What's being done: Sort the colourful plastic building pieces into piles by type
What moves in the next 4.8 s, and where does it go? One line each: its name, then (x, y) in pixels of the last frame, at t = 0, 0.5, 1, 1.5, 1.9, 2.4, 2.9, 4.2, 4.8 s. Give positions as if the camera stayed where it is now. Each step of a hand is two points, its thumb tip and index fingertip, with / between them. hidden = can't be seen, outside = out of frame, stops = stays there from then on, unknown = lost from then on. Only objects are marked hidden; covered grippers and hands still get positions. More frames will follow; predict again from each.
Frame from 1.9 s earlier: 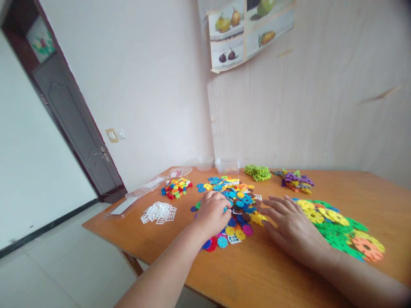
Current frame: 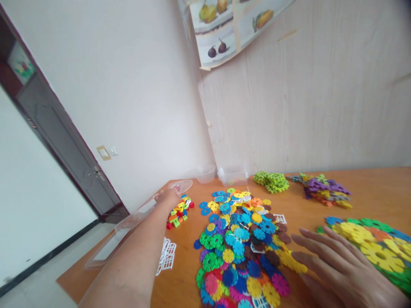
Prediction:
large light blue flower disc: hidden hidden hidden hidden hidden (252, 216) (328, 255) hidden hidden
large purple flower disc: hidden hidden hidden hidden hidden hidden hidden (219, 219) (276, 235)
left hand: (181, 194)/(177, 194) (182, 195)/(180, 193) (205, 196)/(208, 194) (227, 212)/(229, 206) (225, 207)/(229, 206) (250, 214)/(251, 207) (290, 236)/(281, 220) (225, 225)/(220, 223) (301, 254)/(285, 227)
right hand: (306, 281)/(287, 261) (309, 280)/(288, 258) (307, 278)/(288, 259) (317, 267)/(296, 246) (358, 215)/(345, 206) (344, 227)/(327, 205) (324, 258)/(307, 240) (345, 240)/(353, 236) (317, 272)/(299, 233)

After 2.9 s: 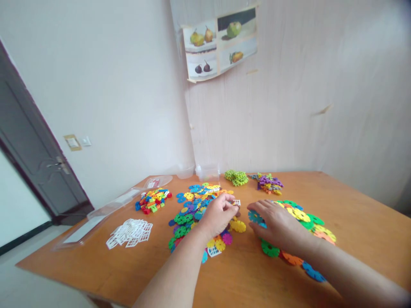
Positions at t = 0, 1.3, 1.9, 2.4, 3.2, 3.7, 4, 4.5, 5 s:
large purple flower disc: hidden (191, 205) (227, 207) (244, 219) (273, 213) (273, 212) (271, 214) (268, 218) (264, 222)
left hand: (236, 208)/(234, 200) (196, 209)/(192, 208) (238, 214)/(235, 202) (244, 217)/(243, 208) (191, 220)/(192, 215) (190, 218)/(192, 217) (188, 214)/(190, 214) (182, 208)/(187, 207) (210, 204)/(212, 200)
right hand: (253, 219)/(247, 210) (269, 211)/(275, 210) (247, 225)/(241, 205) (246, 225)/(241, 215) (267, 212)/(272, 213) (267, 212)/(272, 216) (269, 212)/(273, 216) (269, 215)/(272, 218) (259, 210)/(258, 207)

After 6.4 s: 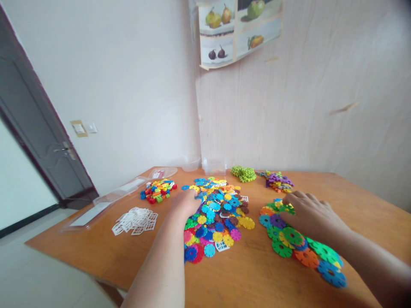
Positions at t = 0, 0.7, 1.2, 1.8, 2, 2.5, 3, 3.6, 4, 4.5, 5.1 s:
large dark blue flower disc: hidden hidden (211, 190) (256, 220) (266, 208) (287, 206) (287, 209) (289, 210) (289, 210) (291, 210) hidden
large dark blue flower disc: hidden hidden hidden hidden hidden hidden hidden hidden (201, 187) (248, 215) (280, 204)
left hand: (199, 201)/(198, 199) (199, 198)/(197, 201) (208, 191)/(210, 191) (253, 216)/(250, 210) (237, 199)/(236, 195) (198, 186)/(198, 186) (199, 197)/(203, 191) (199, 195)/(201, 196) (198, 186)/(201, 187) (246, 208)/(246, 203) (251, 227)/(258, 226)
right hand: (280, 210)/(285, 206) (284, 216)/(283, 208) (277, 209)/(275, 205) (259, 228)/(247, 211) (265, 214)/(262, 205) (281, 206)/(286, 205) (281, 209)/(286, 208) (285, 212)/(285, 209) (284, 208)/(281, 200) (256, 227)/(248, 207) (276, 206)/(273, 199)

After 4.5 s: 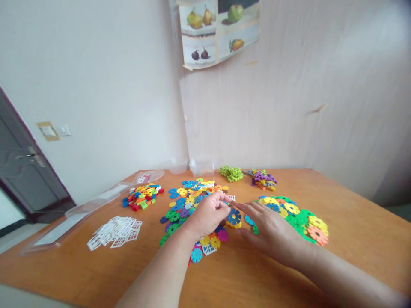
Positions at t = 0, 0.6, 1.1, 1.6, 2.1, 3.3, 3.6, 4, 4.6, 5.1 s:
large dark blue flower disc: (234, 216) (263, 202) (269, 207) (272, 214) (272, 214) hidden hidden hidden hidden hidden
large yellow flower disc: (234, 223) (234, 223) (234, 223) (234, 223) (231, 217) (248, 220) (259, 204) (274, 212) (276, 213) hidden
left hand: (232, 209)/(232, 204) (237, 228)/(244, 226) (224, 216)/(225, 216) (229, 223)/(237, 220) (230, 220)/(231, 219) (246, 211)/(239, 221) (237, 202)/(237, 210) (216, 195)/(216, 199) (199, 196)/(198, 200) (209, 214)/(212, 211)
right hand: (242, 227)/(234, 208) (260, 204)/(258, 198) (266, 209)/(264, 204) (271, 217)/(265, 211) (274, 221)/(270, 216) (242, 231)/(239, 215) (253, 211)/(253, 200) (269, 214)/(264, 207) (273, 214)/(271, 210) (259, 207)/(262, 208)

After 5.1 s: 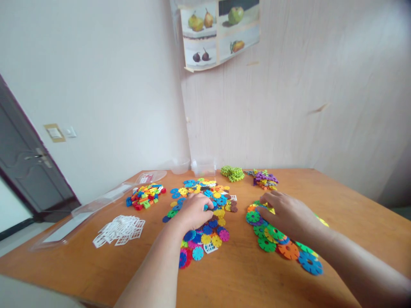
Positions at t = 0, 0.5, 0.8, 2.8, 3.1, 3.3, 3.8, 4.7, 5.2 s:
left hand: (210, 213)/(213, 210) (232, 219)/(235, 210) (223, 212)/(222, 214) (185, 184)/(193, 194) (182, 183)/(192, 192) (180, 183)/(191, 189) (176, 183)/(189, 189) (178, 182)/(190, 189) (180, 180)/(189, 186)
right hand: (260, 207)/(263, 208) (255, 211)/(255, 213) (255, 210)/(255, 211) (211, 198)/(213, 194) (203, 195)/(203, 191) (194, 192)/(193, 189) (219, 178)/(220, 180) (206, 191)/(205, 194) (211, 234)/(220, 246)

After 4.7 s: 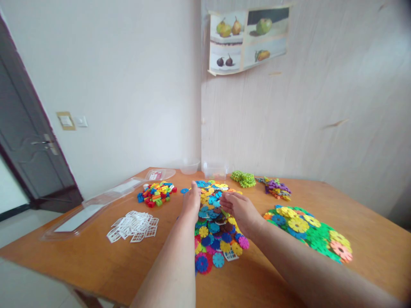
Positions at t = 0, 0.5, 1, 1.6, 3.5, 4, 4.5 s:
left hand: (193, 182)/(203, 190) (196, 180)/(203, 186) (179, 173)/(191, 175) (221, 195)/(221, 195) (160, 182)/(158, 183) (160, 184)/(157, 186) (181, 184)/(182, 184)
right hand: (225, 194)/(223, 197) (233, 238)/(242, 252) (237, 255)/(248, 269) (236, 260)/(244, 272) unknown

